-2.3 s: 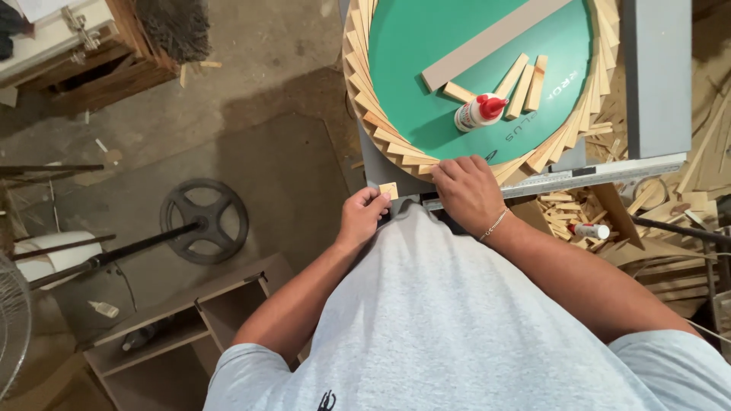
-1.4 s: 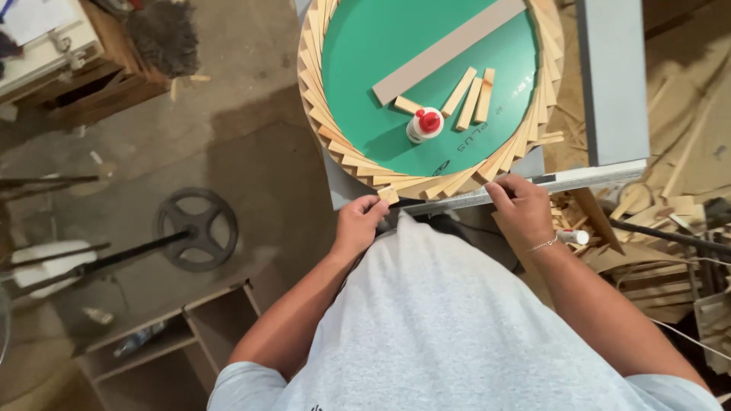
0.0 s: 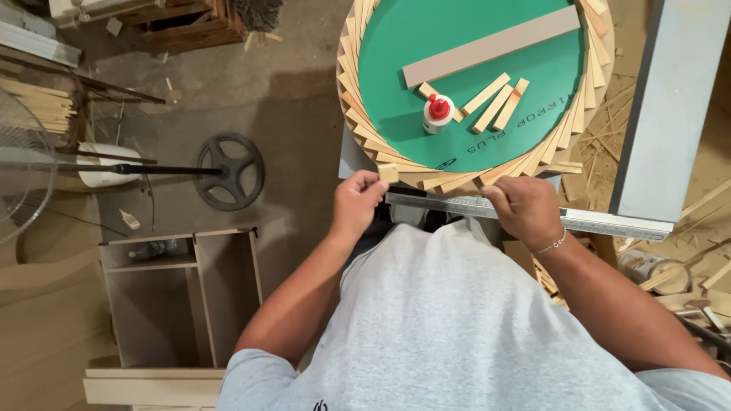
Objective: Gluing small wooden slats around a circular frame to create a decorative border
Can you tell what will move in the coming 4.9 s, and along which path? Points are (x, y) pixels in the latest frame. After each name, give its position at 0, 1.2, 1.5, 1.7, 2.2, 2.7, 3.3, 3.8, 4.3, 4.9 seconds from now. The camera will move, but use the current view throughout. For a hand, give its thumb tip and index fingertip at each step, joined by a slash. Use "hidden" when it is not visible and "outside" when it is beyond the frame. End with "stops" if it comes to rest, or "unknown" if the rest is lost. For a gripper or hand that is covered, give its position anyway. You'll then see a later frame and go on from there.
white glue bottle with red nozzle: (437, 113) (439, 112) (462, 99) (504, 119) (694, 146) (531, 209) (521, 214) (527, 204) (538, 184) (455, 114)
small square wooden spacer: (388, 172) (387, 154) stops
tapered wooden slat: (459, 182) (457, 181) (446, 177) (420, 178) (414, 164) (455, 174) (454, 181) (456, 179) (455, 178) (382, 164)
left hand: (383, 185)/(382, 182) (425, 189)/(425, 184) (420, 192)/(417, 190) (405, 199)/(400, 194) (398, 184)/(408, 174) (429, 196)/(446, 184) (430, 200)/(443, 184) (431, 198)/(446, 184) (430, 196)/(447, 184) (377, 191)/(378, 180)
right hand: (483, 185)/(499, 200) (427, 138)/(443, 95) (439, 128)/(453, 98) (488, 149)/(500, 118) (728, 160)/outside (510, 240)/(548, 186) (493, 235)/(530, 189) (496, 230)/(535, 183) (508, 205)/(550, 164) (454, 140)/(461, 103)

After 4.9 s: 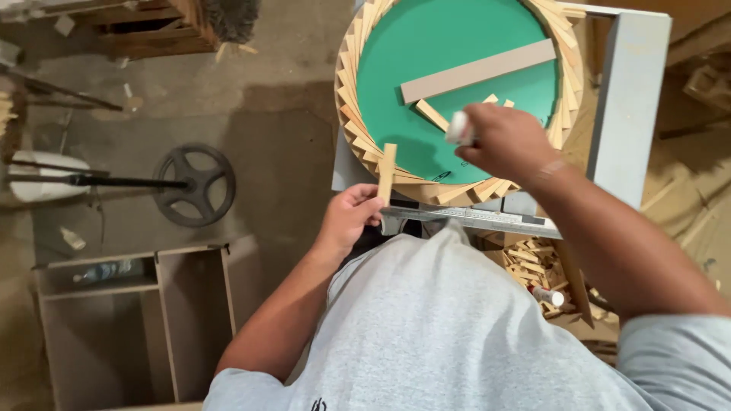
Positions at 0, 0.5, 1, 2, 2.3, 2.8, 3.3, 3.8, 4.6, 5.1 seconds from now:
white glue bottle with red nozzle: (460, 128) (461, 132) (448, 140) stops
small square wooden spacer: (387, 165) (387, 165) (387, 165) (387, 165) (387, 165) (387, 165) (387, 165) (386, 168) (396, 202) (398, 191)
tapered wooden slat: (386, 175) (375, 200) (416, 194) (424, 185) stops
left hand: (383, 200)/(382, 190) (363, 213)/(361, 201) (391, 209)/(389, 199) (404, 206)/(402, 192) (403, 206)/(401, 189) (402, 207)/(402, 188) (384, 177)/(378, 153) (379, 181)/(377, 160) (391, 206)/(390, 207) (393, 194)/(389, 198)
right hand: (463, 151)/(469, 117) (433, 152)/(447, 145) (443, 194)/(446, 186) (450, 182)/(458, 182) (451, 184)/(455, 181) (448, 184)/(455, 181) (435, 191)/(446, 188) (420, 203)/(428, 201) (409, 205)/(416, 203) (421, 199)/(429, 184)

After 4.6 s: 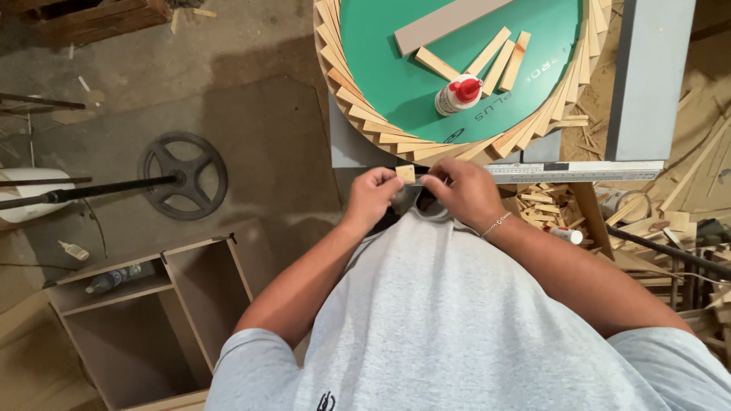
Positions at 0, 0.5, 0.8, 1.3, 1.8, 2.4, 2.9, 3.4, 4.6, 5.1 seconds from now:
small square wooden spacer: (405, 174) (406, 160) (406, 161) (405, 160) (406, 160) (405, 160) (405, 161) (405, 160) (400, 141) (396, 140)
left hand: (402, 180)/(400, 181) (402, 166)/(398, 171) (402, 165)/(399, 170) (401, 164)/(399, 169) (402, 163)/(399, 170) (402, 162)/(399, 168) (404, 163)/(401, 169) (404, 164)/(401, 169) (397, 142)/(393, 151) (388, 145)/(385, 159)
right hand: (424, 179)/(431, 175) (436, 169)/(443, 151) (434, 175)/(440, 155) (432, 178)/(438, 155) (434, 182)/(438, 153) (433, 184)/(431, 153) (432, 181)/(433, 155) (434, 181)/(434, 157) (495, 106)/(496, 98) (486, 137)/(494, 143)

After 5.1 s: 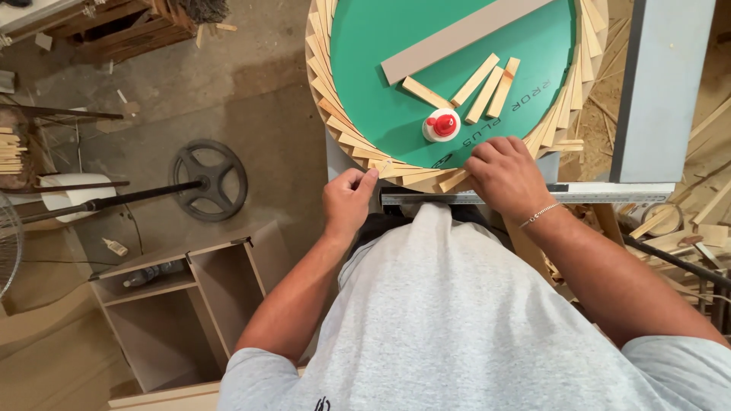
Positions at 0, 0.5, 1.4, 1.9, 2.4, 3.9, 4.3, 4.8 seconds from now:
white glue bottle with red nozzle: (441, 126) (441, 126) (469, 126) (668, 166) (623, 169) (452, 245) (490, 189) (425, 105)
tapered wooden slat: (455, 179) (404, 200) (352, 189) (381, 221) (394, 265) (394, 206) (392, 206) (360, 193)
left hand: (373, 172)/(371, 186) (395, 208)/(392, 198) (343, 202)/(334, 192) (360, 221)/(355, 219) (373, 267)/(388, 260) (377, 218)/(396, 204) (374, 218)/(394, 204) (356, 207)/(362, 196)
right hand: (468, 167)/(476, 173) (425, 197)/(431, 194) (448, 155)/(461, 126) outside (650, 201)/(612, 142) (416, 278)/(458, 230) (455, 218)/(503, 175) (397, 115)/(405, 110)

